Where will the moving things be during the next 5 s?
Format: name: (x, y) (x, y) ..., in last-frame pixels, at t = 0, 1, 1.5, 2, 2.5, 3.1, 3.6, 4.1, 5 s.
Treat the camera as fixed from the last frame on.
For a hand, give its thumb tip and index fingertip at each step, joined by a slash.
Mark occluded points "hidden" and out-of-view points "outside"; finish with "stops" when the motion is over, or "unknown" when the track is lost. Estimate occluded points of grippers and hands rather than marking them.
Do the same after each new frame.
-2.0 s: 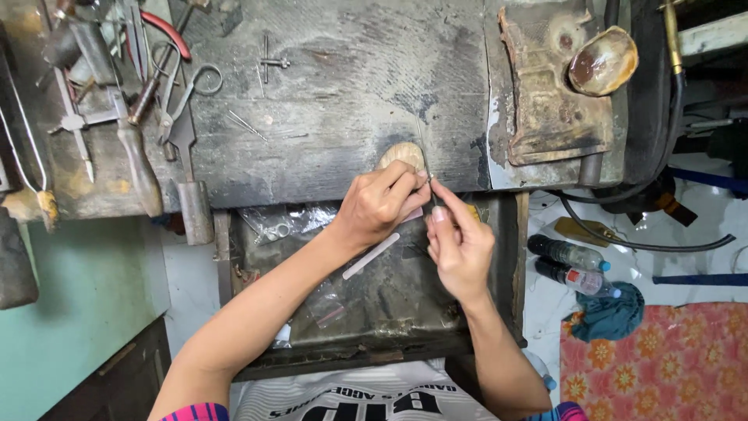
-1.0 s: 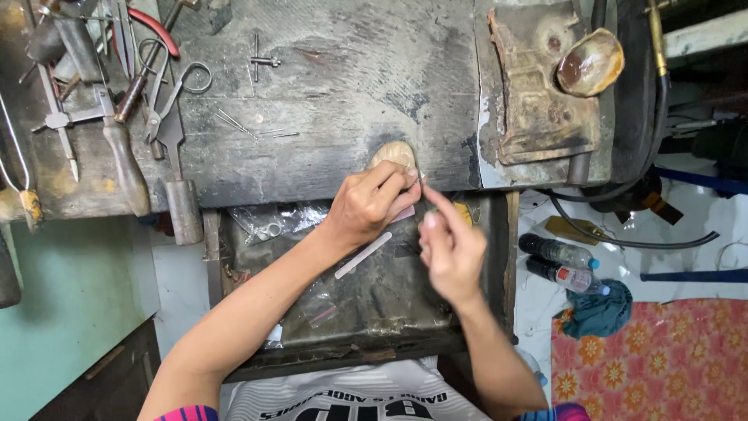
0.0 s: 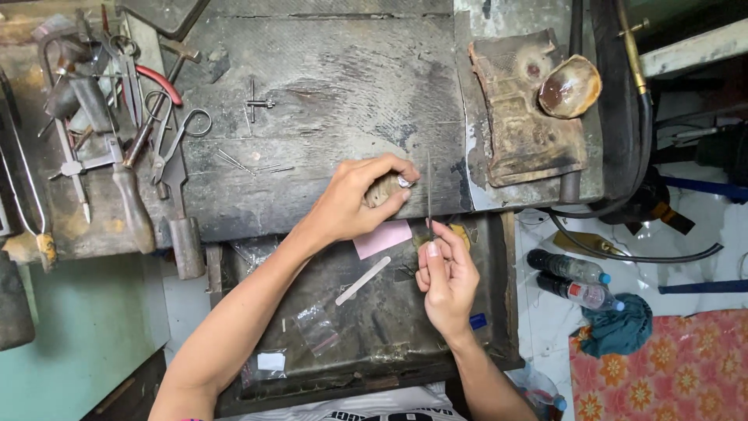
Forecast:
thin metal needle file: (429, 199) (412, 216) (415, 202) (414, 201) (418, 168) (416, 167) (411, 207) (421, 164) (425, 168)
left hand: (408, 193)/(414, 177) (405, 178)/(417, 171) stops
right hand: (435, 248)/(433, 223) (414, 257)/(419, 227) (413, 252)/(417, 224) (405, 255)/(412, 227) (413, 220)/(420, 189) (415, 217)/(418, 187) (401, 262)/(411, 232) (412, 219)/(420, 189) (401, 217)/(407, 201)

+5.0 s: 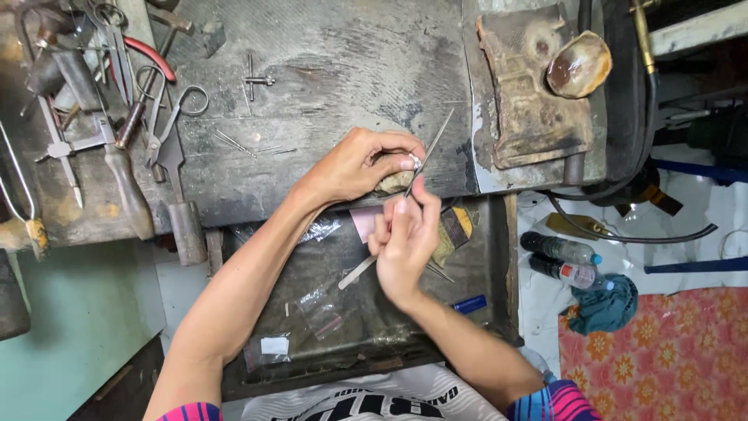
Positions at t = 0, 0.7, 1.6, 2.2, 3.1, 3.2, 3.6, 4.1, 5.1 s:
thin metal needle file: (429, 153) (410, 189) (415, 189) (419, 142) (419, 185) (419, 189) (418, 192) (416, 190) (422, 153)
right hand: (405, 204)/(411, 187) (391, 239)/(392, 223) (407, 238)/(401, 231) (423, 195)/(416, 187) (424, 231)/(416, 225) (422, 238)/(416, 234) (423, 241)/(415, 232) (414, 240)/(407, 235) (412, 208)/(403, 203)

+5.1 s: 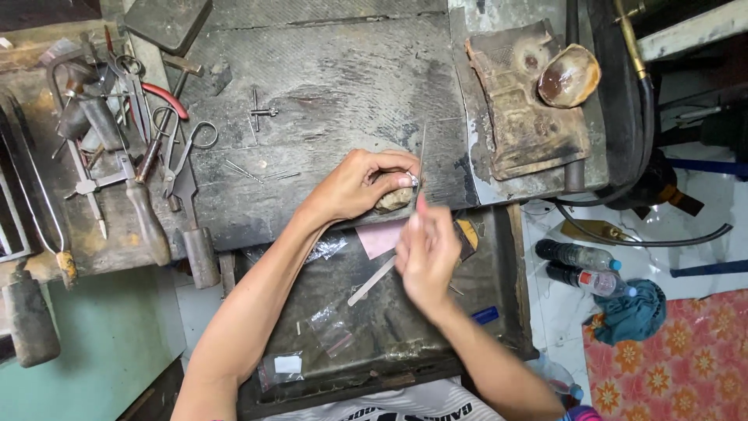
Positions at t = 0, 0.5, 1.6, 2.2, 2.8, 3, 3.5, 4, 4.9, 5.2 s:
thin metal needle file: (422, 168) (413, 202) (426, 158) (425, 169) (426, 160) (416, 193) (421, 158) (419, 201) (426, 182) (424, 188)
right hand: (415, 222)/(406, 217) (406, 251)/(400, 250) (414, 205)/(415, 201) (406, 216)/(408, 211) (415, 205)/(415, 203) (403, 243)/(401, 238) (421, 207)/(419, 203) (416, 247)/(412, 244) (438, 225)/(432, 222) (443, 233)/(435, 225)

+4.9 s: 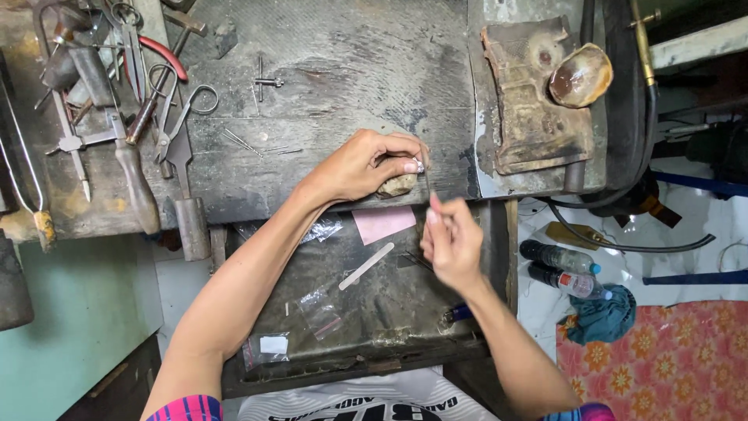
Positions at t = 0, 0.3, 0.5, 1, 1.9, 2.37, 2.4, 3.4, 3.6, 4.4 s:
thin metal needle file: (427, 173) (425, 179) (421, 158) (420, 151) (420, 142) (424, 146) (424, 154) (420, 190) (425, 149) (423, 170)
right hand: (436, 217)/(430, 214) (441, 225)/(433, 217) (437, 198)/(430, 193) (432, 194)/(424, 189) (428, 190)/(423, 185) (430, 200)/(424, 196) (432, 203)/(424, 200) (416, 237)/(412, 234) (423, 197)/(419, 194) (413, 217)/(411, 213)

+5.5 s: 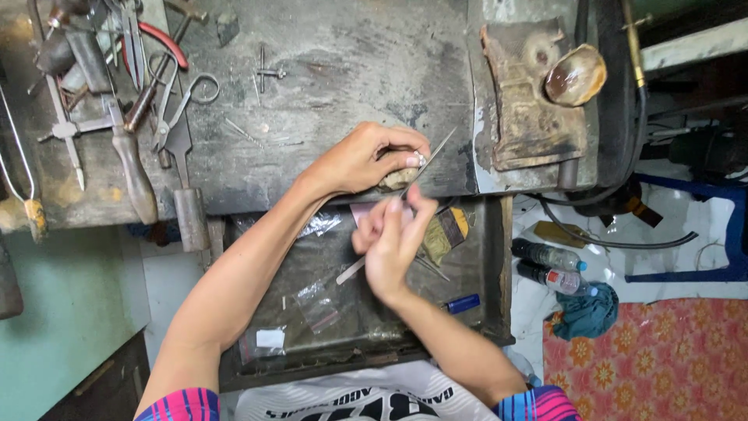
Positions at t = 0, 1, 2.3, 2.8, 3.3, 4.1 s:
thin metal needle file: (428, 164) (430, 159) (419, 180) (430, 148) (428, 157) (418, 181)
right hand: (398, 202)/(404, 195) (401, 201)/(406, 194) (408, 224)/(407, 219) (423, 198)/(419, 192) (411, 201)/(411, 195) (408, 222)/(408, 219)

